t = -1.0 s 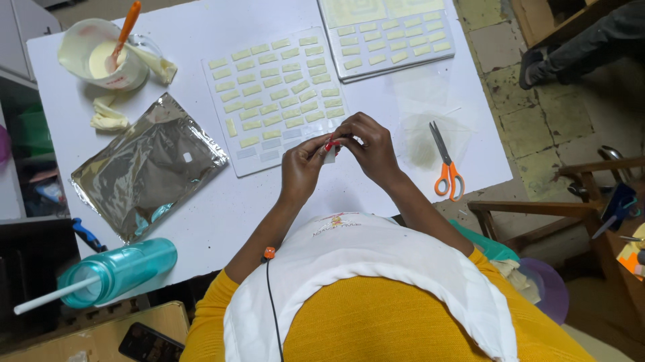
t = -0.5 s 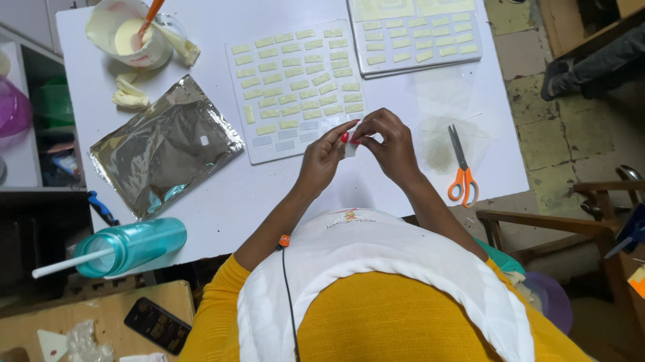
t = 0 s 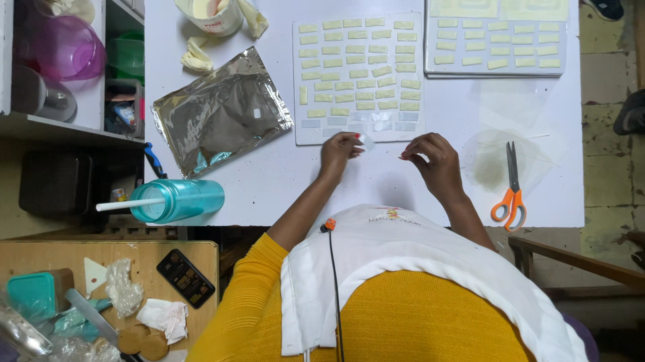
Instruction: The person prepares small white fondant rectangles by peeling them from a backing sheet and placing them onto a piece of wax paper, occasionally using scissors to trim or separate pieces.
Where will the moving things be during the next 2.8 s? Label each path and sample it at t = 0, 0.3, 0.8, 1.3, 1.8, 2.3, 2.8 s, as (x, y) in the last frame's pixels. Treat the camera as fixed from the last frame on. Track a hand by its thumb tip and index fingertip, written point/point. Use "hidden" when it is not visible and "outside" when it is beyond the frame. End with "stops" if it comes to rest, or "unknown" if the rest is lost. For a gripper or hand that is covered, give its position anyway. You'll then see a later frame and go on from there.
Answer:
small translucent plastic piece: hidden hidden (452, 169) (452, 169) (452, 166) (442, 156) (406, 149)
left hand: (354, 141)/(357, 135) (306, 141)/(304, 137) (303, 141)/(294, 134) (312, 151)/(309, 138) (321, 148)/(321, 134) (375, 153)/(384, 139) (405, 145)/(413, 132)
right hand: (405, 154)/(406, 155) (424, 161)/(423, 158) (482, 149)/(487, 142) (494, 157)/(502, 147) (462, 165)/(465, 163) (453, 150)/(450, 145) (418, 137)/(421, 133)

